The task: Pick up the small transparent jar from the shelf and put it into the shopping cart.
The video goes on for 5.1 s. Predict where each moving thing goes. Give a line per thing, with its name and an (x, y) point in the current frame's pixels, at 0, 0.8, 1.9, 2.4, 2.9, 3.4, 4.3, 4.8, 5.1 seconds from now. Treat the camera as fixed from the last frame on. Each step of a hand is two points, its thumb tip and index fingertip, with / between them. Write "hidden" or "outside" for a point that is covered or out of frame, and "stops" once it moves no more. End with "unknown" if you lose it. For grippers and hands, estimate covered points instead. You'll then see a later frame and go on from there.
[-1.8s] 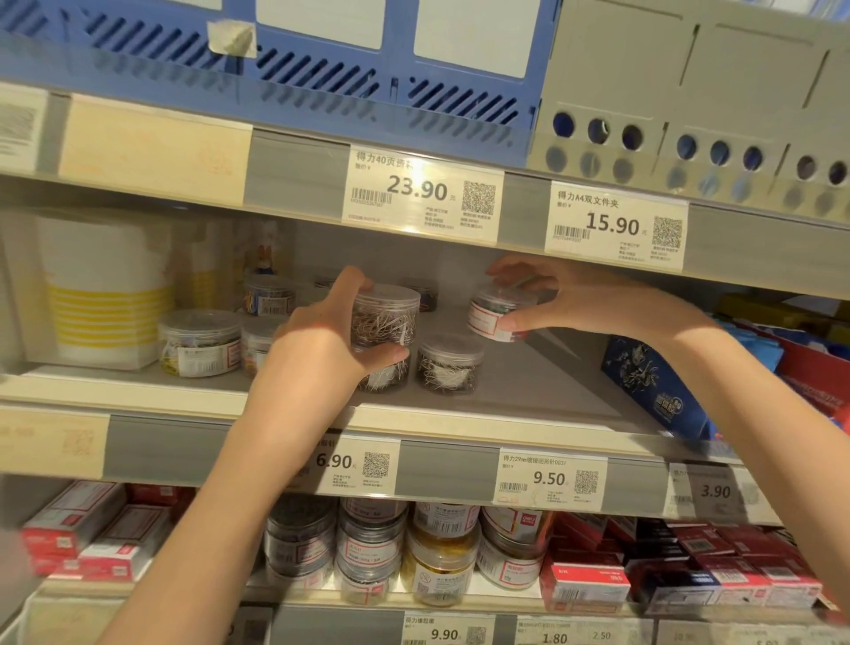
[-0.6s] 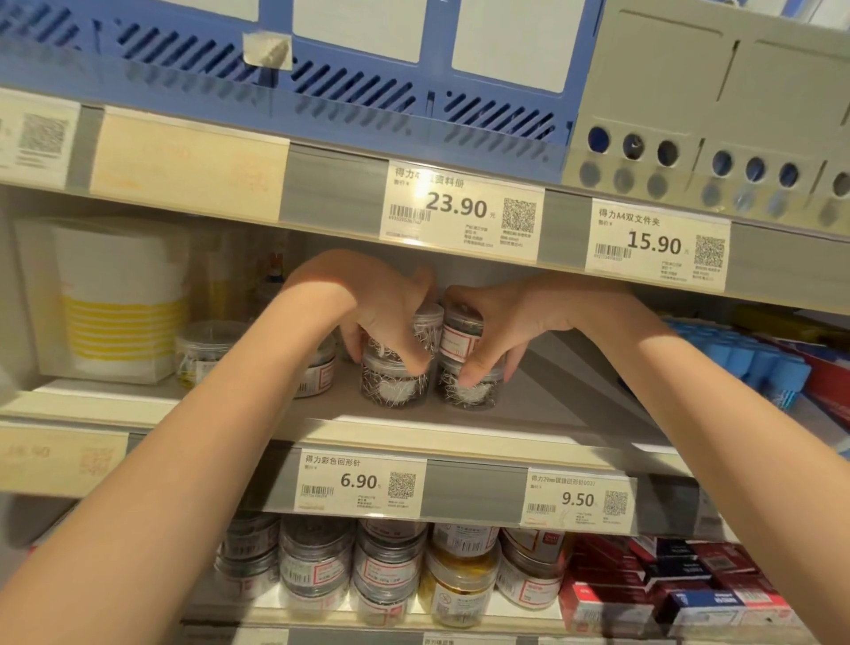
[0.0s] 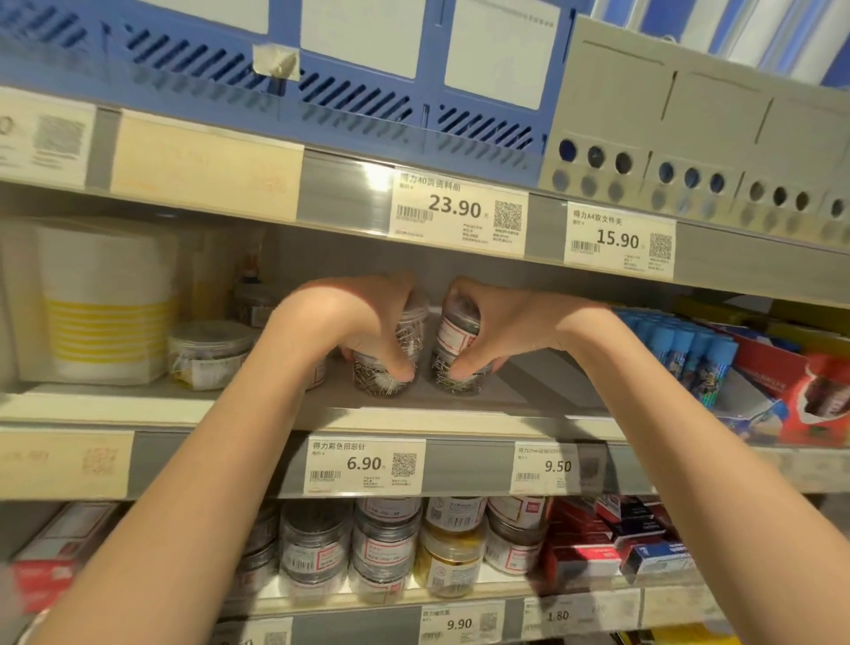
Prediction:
stacked clear jars of silver paper clips: (392, 350) (551, 409) outside outside outside outside hidden hidden hidden
small clear jar with red-white label: (460, 328) (735, 430) outside outside outside outside hidden hidden hidden
small clear jar of silver paper clips: (458, 371) (670, 439) outside outside outside outside hidden hidden hidden
left hand: (412, 377)/(416, 304) (561, 458)/(573, 348) outside outside outside outside outside outside outside
right hand: (449, 378)/(441, 318) (659, 473)/(719, 376) outside outside outside outside outside outside outside

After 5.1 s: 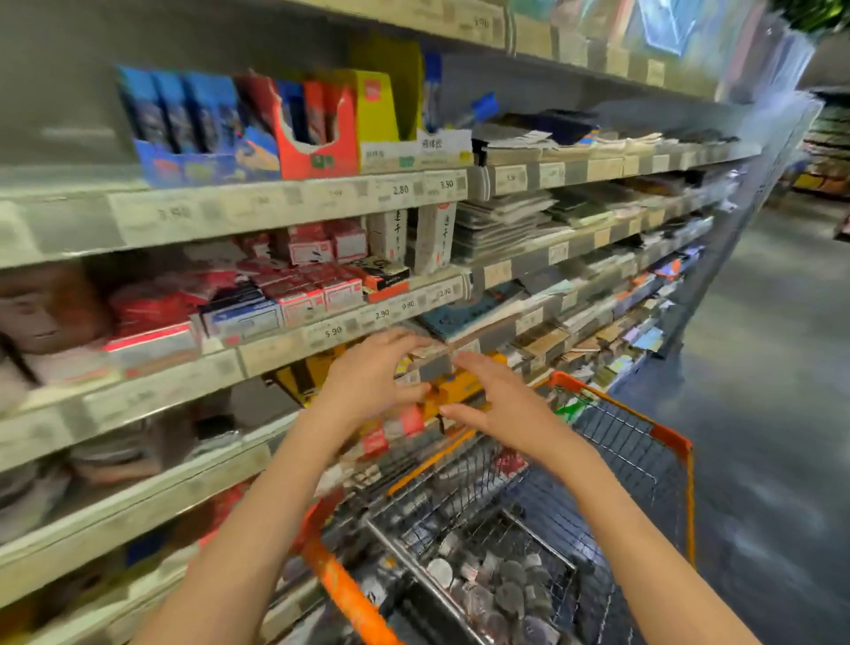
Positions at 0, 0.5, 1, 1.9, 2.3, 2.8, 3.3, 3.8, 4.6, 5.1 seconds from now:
left hand: (432, 385)/(434, 335) (179, 380)/(172, 304) outside outside outside outside outside outside outside outside
right hand: (437, 405)/(448, 348) (185, 404)/(195, 317) outside outside outside outside outside outside outside outside

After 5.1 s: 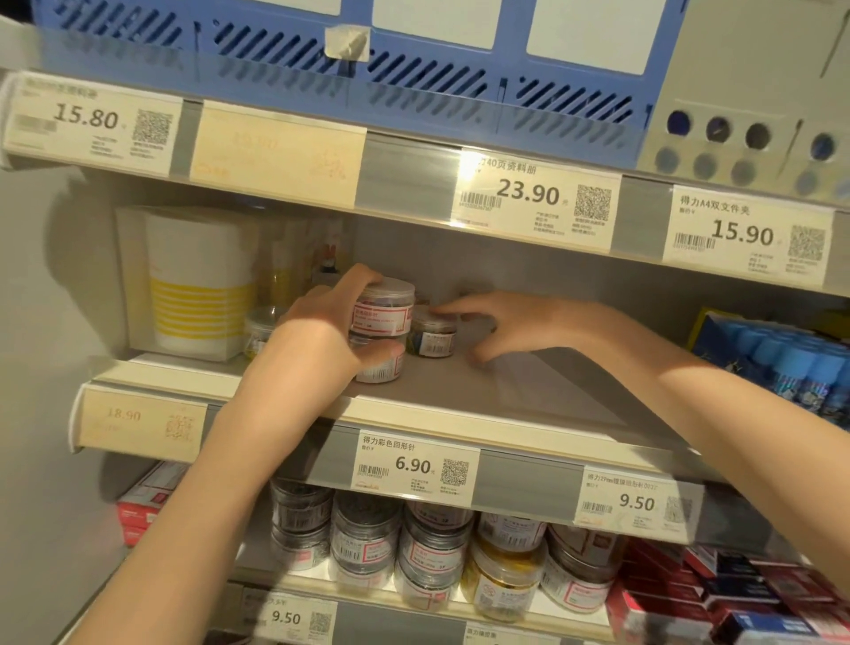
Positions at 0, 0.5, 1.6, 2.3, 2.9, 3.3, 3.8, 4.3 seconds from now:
small clear jar of colored paper clips: (377, 359) (402, 357) (401, 357) (412, 362) (414, 365) (415, 362) (415, 363) (408, 361)
small clear jar with red-white label: (382, 309) (412, 309) (400, 308) (416, 312) stops
small clear jar of colored paper clips: (433, 332) (468, 354) (473, 356) (473, 356) (473, 356) (473, 356) (473, 356) (474, 362)
small clear jar with red-white label: hidden hidden (449, 302) (511, 342) (537, 352) (532, 306) (481, 311) (478, 319)
left hand: (404, 345)/(388, 282) (425, 340)/(415, 279) (421, 341)/(405, 281) (435, 345)/(427, 284) (436, 347)/(427, 283) (435, 350)/(427, 286) (440, 353)/(426, 287) (436, 376)/(442, 306)
right hand: (469, 355)/(429, 307) (512, 375)/(464, 328) (470, 314)/(418, 291) (553, 370)/(509, 332) (527, 376)/(507, 320) (523, 323)/(507, 279) (474, 338)/(455, 290) (458, 373)/(443, 315)

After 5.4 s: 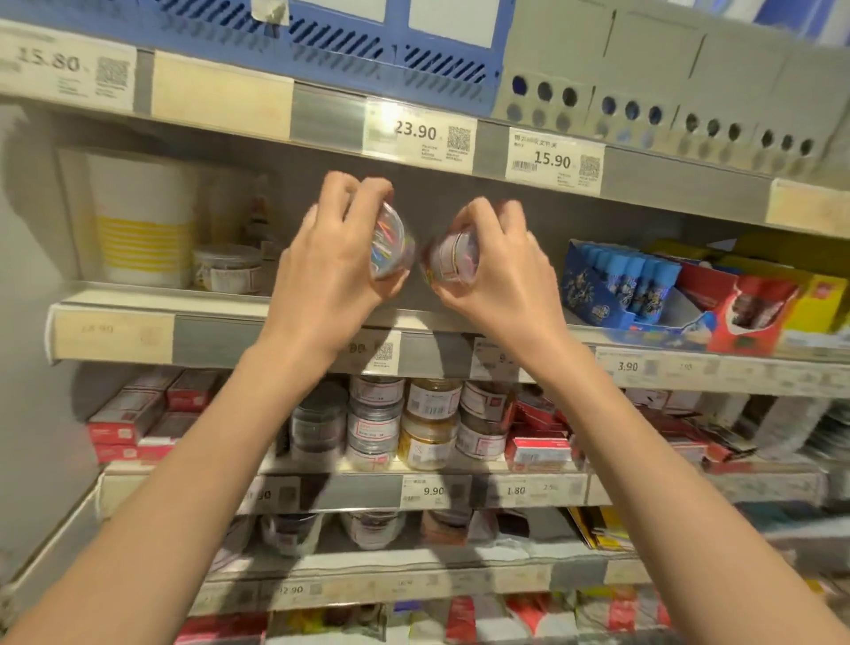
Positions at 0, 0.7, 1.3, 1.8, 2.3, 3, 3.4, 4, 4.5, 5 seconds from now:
small clear jar of colored paper clips: (385, 242) (802, 533) outside outside outside hidden hidden hidden hidden hidden
small clear jar with red-white label: (398, 250) (818, 544) outside outside outside hidden hidden hidden hidden hidden
small clear jar of colored paper clips: (457, 258) outside outside outside outside hidden hidden hidden hidden hidden
small clear jar with red-white label: (440, 262) outside outside outside outside hidden hidden hidden hidden hidden
left hand: (406, 267)/(387, 194) (825, 583)/(824, 498) outside outside outside outside outside outside (739, 605)/(711, 516) (563, 406)/(574, 330)
right hand: (432, 275)/(457, 224) outside outside outside outside outside outside outside (764, 607)/(728, 523) (594, 395)/(569, 332)

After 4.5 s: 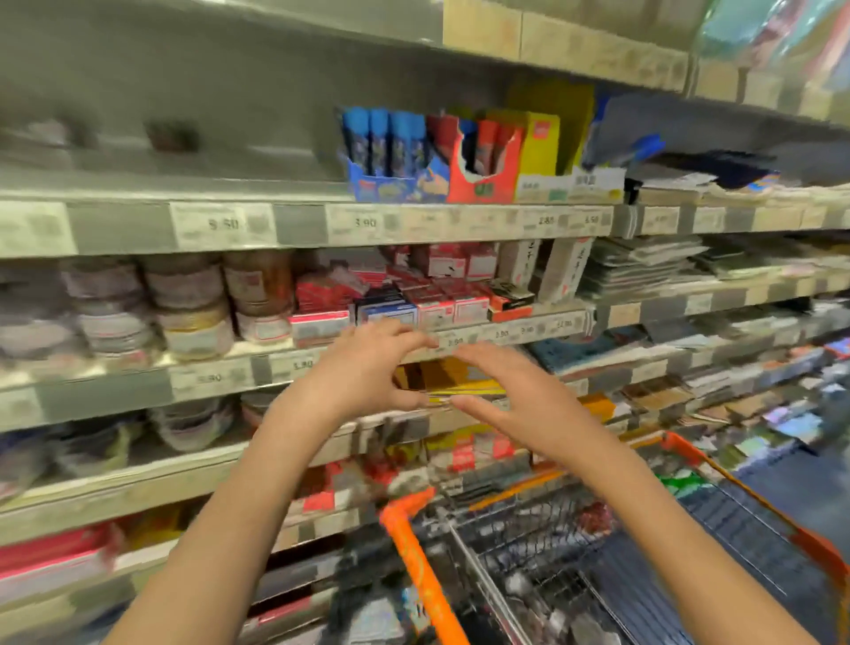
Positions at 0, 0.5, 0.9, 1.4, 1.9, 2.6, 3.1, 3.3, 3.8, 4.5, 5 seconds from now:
small clear jar of colored paper clips: (173, 136) (173, 136) (173, 136) (173, 136) (166, 131) (114, 151) (59, 160) (43, 167) outside outside outside
small clear jar with red-white label: (46, 133) (46, 133) (46, 133) (46, 133) (46, 133) (46, 133) (46, 133) (46, 133) (47, 129) (79, 141) (101, 148)
left hand: (437, 402)/(441, 343) (228, 249)/(246, 172) (88, 165)/(101, 111) (46, 146)/(54, 97) (49, 151)/(46, 94) (50, 152)/(40, 89) (32, 155)/(32, 112) (1, 149)/(0, 119) outside outside outside
right hand: (446, 397)/(443, 343) (231, 226)/(237, 174) (119, 148)/(130, 111) (126, 138)/(128, 110) (154, 136)/(155, 117) (119, 158)/(87, 116) (57, 162)/(12, 92) (52, 133)/(16, 85) (48, 141)/(32, 92) (101, 150)/(62, 110) (126, 163)/(83, 122)

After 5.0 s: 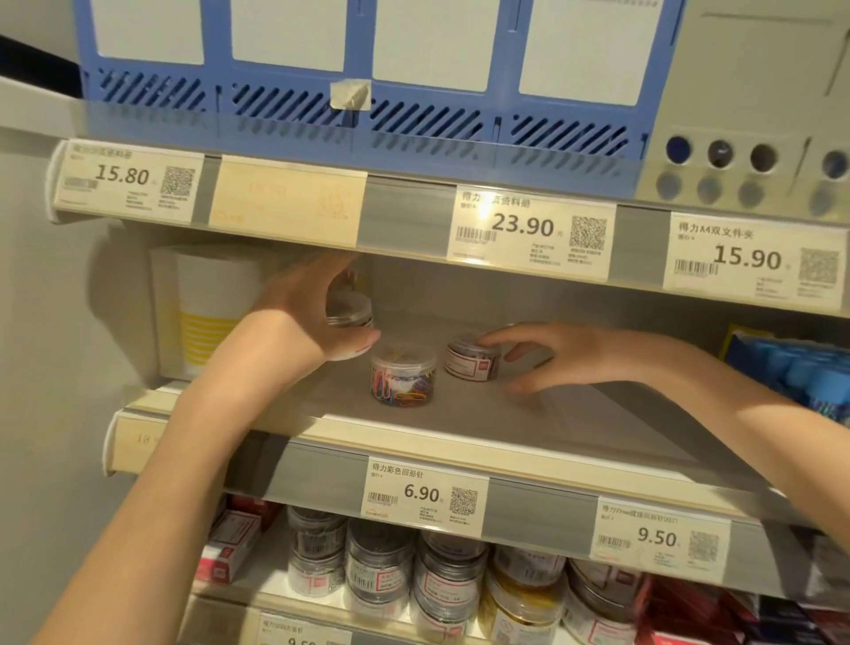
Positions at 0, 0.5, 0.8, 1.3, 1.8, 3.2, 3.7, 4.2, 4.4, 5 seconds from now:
small clear jar of colored paper clips: (402, 376) (402, 376) (406, 380) (351, 382) (336, 380) (341, 376) (350, 378) (352, 379) (349, 380) (342, 380)
small clear jar with red-white label: (471, 358) (485, 369) (486, 368) (451, 365) (410, 362) stops
small clear jar with barcode label: (345, 326) (410, 334) (416, 334) (355, 331) (332, 327) (343, 328) (353, 327) stops
small clear jar with barcode label: (353, 319) (353, 319) (353, 319) (353, 319) (353, 319) (460, 353) (493, 369) (446, 316) (422, 319) (416, 325)
left hand: (378, 324)/(369, 257) (443, 337)/(430, 265) (449, 367)/(441, 313) (383, 355)/(372, 292) (358, 346)/(329, 306) (373, 347)/(337, 305) (389, 349)/(353, 302) (387, 351)/(356, 303) (385, 355)/(355, 302) (381, 370)/(378, 314)
right hand: (503, 388)/(473, 340) (517, 404)/(488, 350) (522, 403)/(488, 349) (490, 398)/(452, 344) (449, 331)/(411, 309) (497, 361)/(449, 331) (491, 388)/(462, 341) (436, 331)/(417, 287) (416, 331)/(397, 289) (387, 340)/(370, 301)

